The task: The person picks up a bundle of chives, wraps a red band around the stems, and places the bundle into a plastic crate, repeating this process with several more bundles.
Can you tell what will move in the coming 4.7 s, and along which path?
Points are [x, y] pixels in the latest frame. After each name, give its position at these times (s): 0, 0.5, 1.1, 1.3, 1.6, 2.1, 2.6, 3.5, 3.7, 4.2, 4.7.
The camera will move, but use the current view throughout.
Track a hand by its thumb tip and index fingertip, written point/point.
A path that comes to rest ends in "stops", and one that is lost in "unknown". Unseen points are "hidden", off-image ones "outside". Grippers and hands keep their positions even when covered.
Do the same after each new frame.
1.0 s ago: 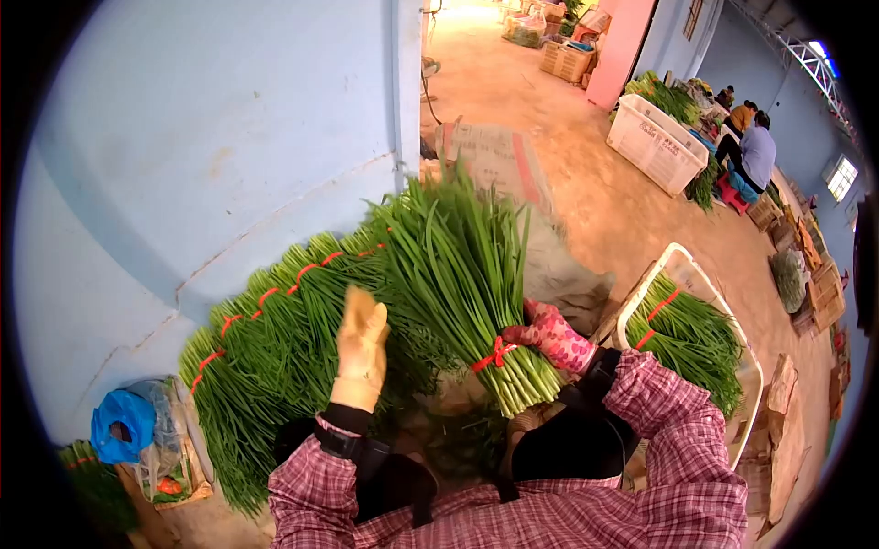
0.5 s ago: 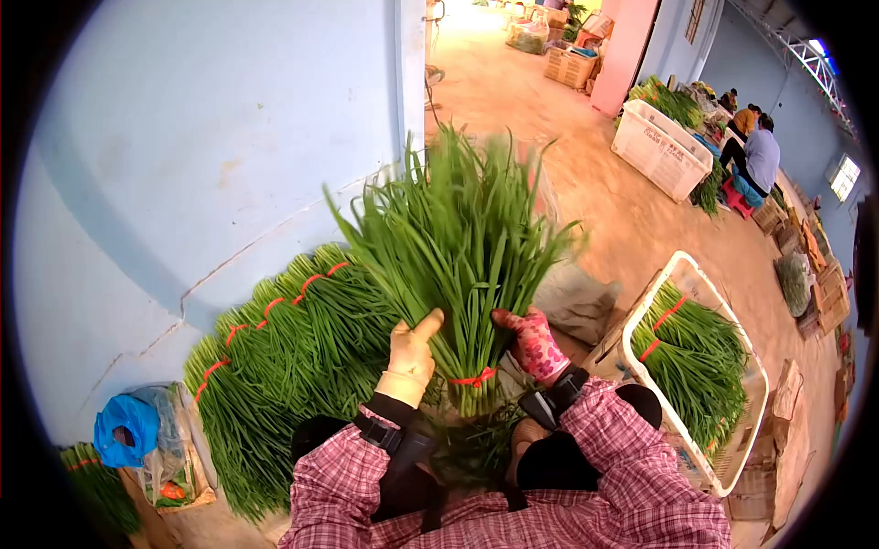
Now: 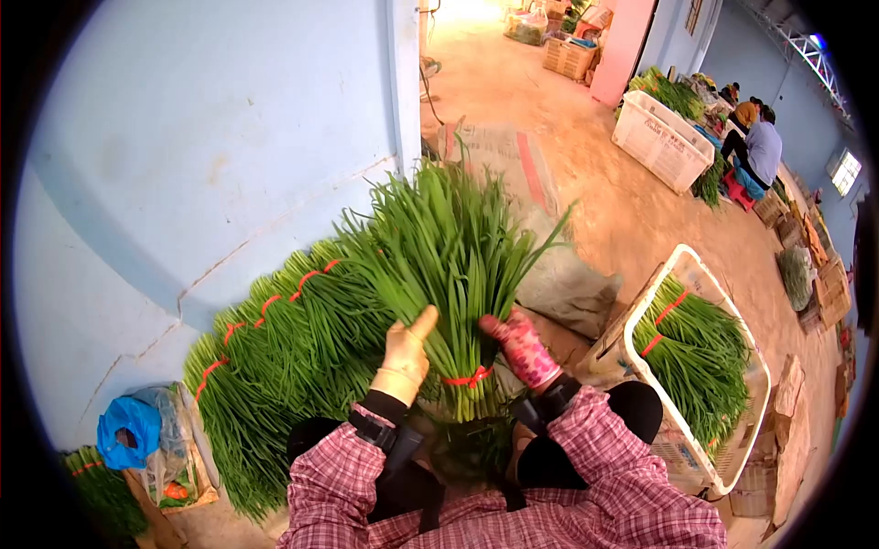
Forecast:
large chive bundle with red band: [456, 291] [447, 294] [507, 300] [487, 308] [468, 291] [452, 281] [474, 287] [476, 317] [468, 292] [417, 273] [435, 285]
left hand: [440, 313]/[430, 300] [443, 316]/[435, 304] [438, 333]/[467, 316] [456, 346]/[475, 335] [457, 328]/[458, 317] [449, 311]/[439, 307] [457, 331]/[457, 319] [464, 333]/[463, 327] [456, 317]/[457, 315] [416, 284]/[416, 286] [433, 296]/[432, 295]
right hand: [479, 318]/[479, 304] [501, 310]/[485, 310] [500, 314]/[482, 319] [500, 326]/[488, 332] [562, 322]/[562, 324] [522, 297]/[523, 290] [541, 171]/[538, 145] [452, 246]/[428, 250] [425, 355]/[386, 340] [485, 361]/[467, 341] [478, 236]/[485, 244]

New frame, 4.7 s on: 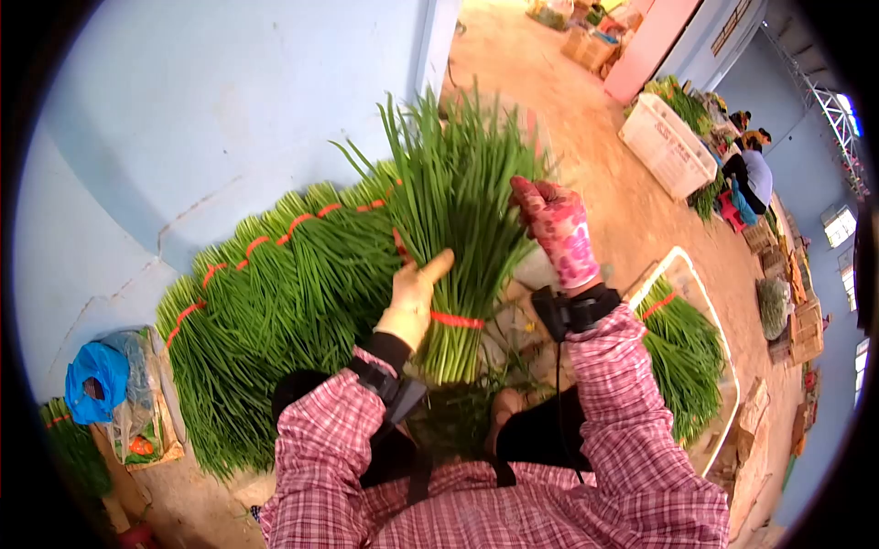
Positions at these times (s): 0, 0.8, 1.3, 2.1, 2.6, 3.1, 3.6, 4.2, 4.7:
large chive bundle with red band: [461, 240] [432, 215] [513, 243] [705, 237] [786, 299] [676, 357] [662, 349] stops
left hand: [450, 253]/[445, 252] [413, 235]/[413, 237] [429, 245]/[445, 249] [447, 223]/[480, 216] [465, 244]/[488, 237] [403, 208]/[427, 196] [332, 200]/[346, 182] [205, 101]/[232, 50] [193, 102]/[225, 52]
right hand: [513, 196]/[516, 206] [507, 317]/[503, 296] [491, 325]/[476, 300] [659, 226]/[663, 181] [780, 296]/[786, 268] [636, 362]/[641, 339] [557, 235]/[553, 234] [430, 190]/[431, 183] [422, 186]/[435, 163]

